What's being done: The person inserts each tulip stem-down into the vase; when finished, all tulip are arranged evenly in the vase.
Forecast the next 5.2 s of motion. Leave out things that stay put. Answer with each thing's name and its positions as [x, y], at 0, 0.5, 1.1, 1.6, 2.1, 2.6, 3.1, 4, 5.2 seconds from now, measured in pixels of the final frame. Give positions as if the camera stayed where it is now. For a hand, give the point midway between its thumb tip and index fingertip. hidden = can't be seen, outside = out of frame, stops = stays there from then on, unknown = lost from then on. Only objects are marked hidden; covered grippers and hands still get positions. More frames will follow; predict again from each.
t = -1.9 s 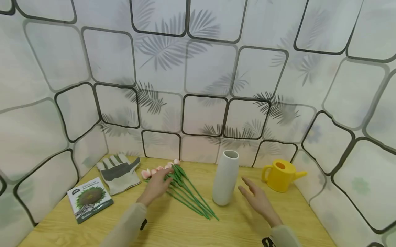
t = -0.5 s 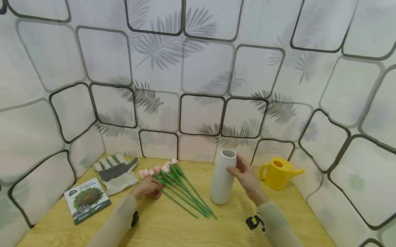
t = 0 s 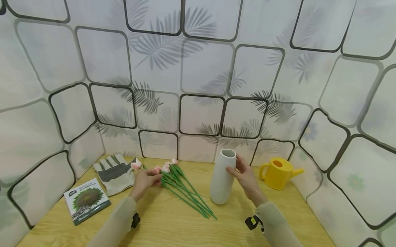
pale pink tulip: [158, 181] [157, 164] [162, 154] [167, 140] [169, 129] [175, 123] [185, 119] [214, 124] [235, 139]
left hand: [161, 174] [159, 162] [164, 153] [169, 138] [171, 127] [178, 120] [190, 117] [220, 131] [230, 148]

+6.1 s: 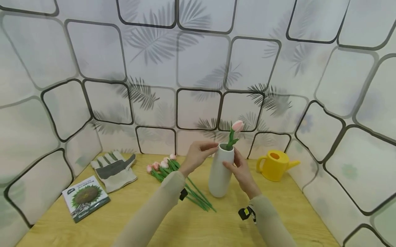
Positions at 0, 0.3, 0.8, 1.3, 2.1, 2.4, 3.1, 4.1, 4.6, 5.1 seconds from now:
pink tulip: [160, 178] [160, 178] [160, 178] [160, 178] [167, 193] [167, 193] [171, 182] [171, 165] [175, 156] [181, 145]
left hand: [218, 147] [203, 151] [183, 162] [171, 171] [166, 182] [166, 182] [168, 172] [170, 150] [176, 140] [182, 131]

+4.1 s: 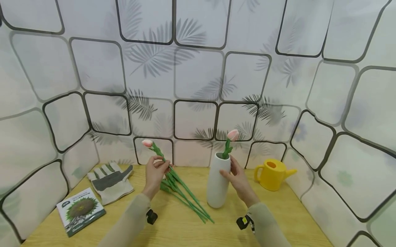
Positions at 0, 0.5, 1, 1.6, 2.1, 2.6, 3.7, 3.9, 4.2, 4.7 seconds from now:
pink tulip: [167, 163] [172, 154] [178, 145] [178, 133] [183, 126] [194, 123] [216, 136] [219, 137] [224, 140] [225, 143]
left hand: [167, 159] [174, 148] [179, 139] [180, 128] [186, 122] [199, 123] [219, 145] [220, 147] stops

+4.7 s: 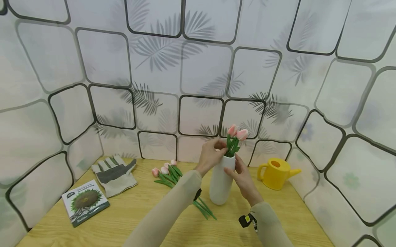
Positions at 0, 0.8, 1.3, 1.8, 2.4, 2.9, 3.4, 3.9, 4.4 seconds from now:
pink and white tulip: [169, 183] [169, 183] [169, 183] [169, 183] [169, 183] [175, 191] [176, 191] [178, 184] [176, 172]
left hand: [227, 147] [215, 149] [199, 159] [184, 166] [172, 184] [169, 184] [172, 184] [173, 177] [171, 166]

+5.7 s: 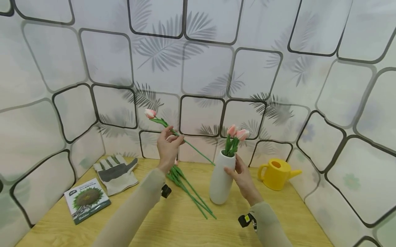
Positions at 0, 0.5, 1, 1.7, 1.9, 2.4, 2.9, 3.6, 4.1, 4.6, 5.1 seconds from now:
pink and white tulip: [177, 135] [181, 128] [188, 121] [202, 120] [207, 123] [217, 127] [222, 134] [226, 137] stops
left hand: [179, 130] [182, 123] [194, 118] [209, 123] [214, 127] [221, 138] [223, 145] stops

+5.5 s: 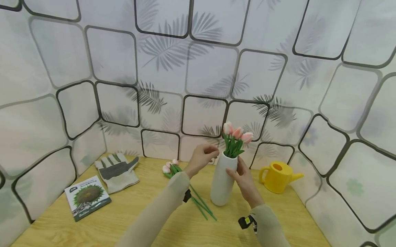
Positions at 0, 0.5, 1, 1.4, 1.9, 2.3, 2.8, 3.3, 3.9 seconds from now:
whitish pink tulip: [170, 175] [170, 175] [170, 175] [170, 175] [183, 185] [184, 184] [184, 172] [183, 160] [184, 145]
left hand: [219, 151] [201, 165] [187, 174] [181, 178] [181, 178] [181, 178] [180, 168] [179, 155] [178, 139]

